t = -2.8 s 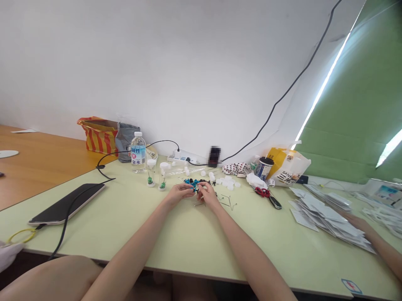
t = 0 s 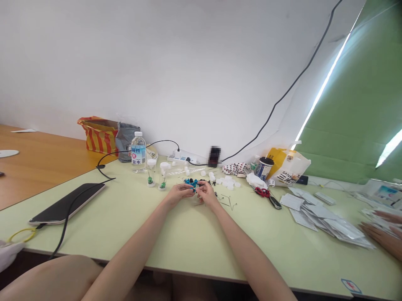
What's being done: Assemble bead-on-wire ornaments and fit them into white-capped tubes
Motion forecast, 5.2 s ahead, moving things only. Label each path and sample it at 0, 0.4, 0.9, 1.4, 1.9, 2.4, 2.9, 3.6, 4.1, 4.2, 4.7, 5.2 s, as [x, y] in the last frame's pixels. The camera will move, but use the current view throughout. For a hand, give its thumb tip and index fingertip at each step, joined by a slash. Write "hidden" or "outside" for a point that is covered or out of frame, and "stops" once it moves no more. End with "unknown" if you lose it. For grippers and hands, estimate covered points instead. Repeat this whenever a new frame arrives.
blue bead-on-wire ornament: [195, 190] [195, 191] [195, 191] [194, 191] [194, 190] [195, 189] [224, 196] [235, 190] [226, 188] [222, 187] [214, 189] [206, 193]
clear plastic tube: hidden hidden hidden hidden hidden hidden hidden [208, 178] [205, 189] [204, 189] [204, 190] [204, 192]
left hand: [194, 191]/[194, 189] [194, 191]/[194, 189] [194, 191]/[194, 189] [194, 191]/[194, 189] [194, 190]/[193, 189] [199, 195]/[200, 195] [213, 177]/[212, 174] [212, 177]/[211, 177] [208, 188]/[209, 188] [206, 187]/[207, 189] [203, 187]/[205, 189] [201, 191]/[204, 189]
right hand: [196, 188]/[198, 184] [198, 186]/[198, 185] [197, 187]/[197, 185] [195, 189]/[197, 185] [197, 187]/[198, 185] [198, 185]/[196, 182] [235, 184]/[230, 186] [249, 181]/[244, 183] [240, 178]/[234, 178] [235, 179]/[231, 179] [225, 185]/[226, 185] [219, 196]/[223, 195]

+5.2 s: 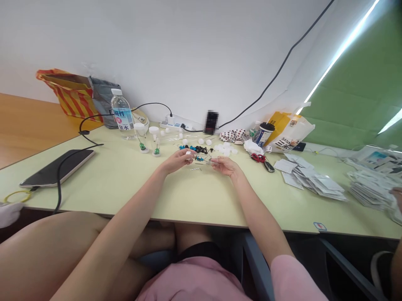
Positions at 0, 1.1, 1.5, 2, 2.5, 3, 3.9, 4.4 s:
blue bead-on-wire ornament: [200, 159] [185, 155] [184, 155] [184, 155] [183, 156] [186, 158] stops
clear plastic tube: [197, 158] [190, 153] [189, 151] [189, 152] [190, 152] [192, 156] stops
left hand: [194, 156]/[197, 155] [187, 152]/[187, 152] [186, 151]/[185, 152] [186, 151]/[185, 152] [186, 152]/[185, 154] [188, 154]/[188, 155] stops
right hand: [212, 161]/[217, 160] [225, 157]/[228, 152] [210, 163]/[209, 161] [198, 170]/[199, 171] [218, 151]/[215, 151] [217, 147]/[216, 145] [209, 157]/[213, 148] [208, 156]/[206, 148]

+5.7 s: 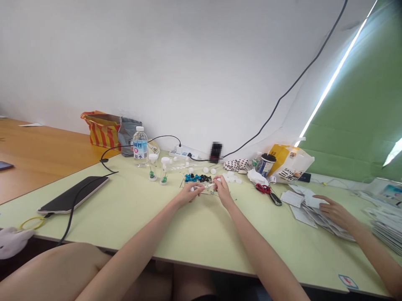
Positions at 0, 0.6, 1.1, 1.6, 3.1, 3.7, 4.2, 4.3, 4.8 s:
blue bead-on-wire ornament: [195, 188] [194, 185] [182, 178] hidden hidden [168, 180] stops
clear plastic tube: [202, 187] [200, 183] [183, 173] [174, 169] [171, 168] [170, 172] stops
white tube cap: [216, 181] [217, 177] [185, 166] [176, 162] [172, 160] stops
left hand: [204, 187]/[204, 189] [203, 187]/[203, 186] [187, 178]/[184, 173] [180, 176]/[179, 163] [171, 175]/[168, 160] [184, 181]/[187, 168] [186, 186]/[188, 178] [187, 187]/[189, 181] [188, 189]/[190, 183]
right hand: [215, 180]/[214, 180] [212, 177]/[211, 173] [218, 179]/[218, 175] [226, 183]/[225, 182] [193, 200]/[190, 194] [219, 176]/[219, 170] [212, 172]/[213, 172] [211, 173]/[211, 172] [196, 181]/[195, 180]

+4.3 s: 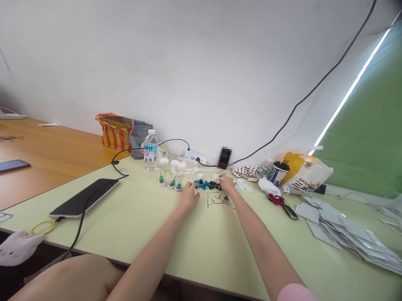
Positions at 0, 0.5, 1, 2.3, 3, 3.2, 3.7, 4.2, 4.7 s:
blue bead-on-wire ornament: hidden [201, 185] [202, 190] [206, 196] [208, 197] [208, 197] [210, 200] [205, 193] [202, 192]
left hand: [197, 194]/[199, 187] [198, 196]/[200, 189] [205, 191]/[205, 192] [213, 200]/[206, 197] [214, 202]/[207, 197] [213, 201]/[207, 197] [212, 196]/[214, 196] [206, 188]/[204, 189] [205, 187]/[201, 188]
right hand: [221, 179]/[220, 178] [205, 187]/[205, 186] [202, 193]/[200, 190] [222, 187]/[221, 191] [220, 189]/[219, 193] [219, 189]/[218, 192] [218, 190]/[217, 192] [212, 202]/[212, 200] [210, 200]/[212, 199]

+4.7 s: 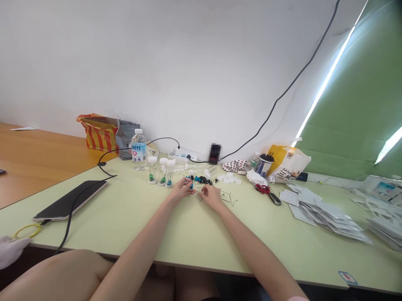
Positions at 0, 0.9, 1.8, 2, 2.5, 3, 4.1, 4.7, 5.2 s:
right hand: [200, 194]/[202, 193] [213, 191]/[209, 190] [211, 192]/[207, 191] [211, 193]/[207, 191] [210, 192]/[206, 192] [209, 191]/[206, 192] [203, 186]/[199, 186] [200, 189]/[197, 188] [201, 189]/[199, 189]

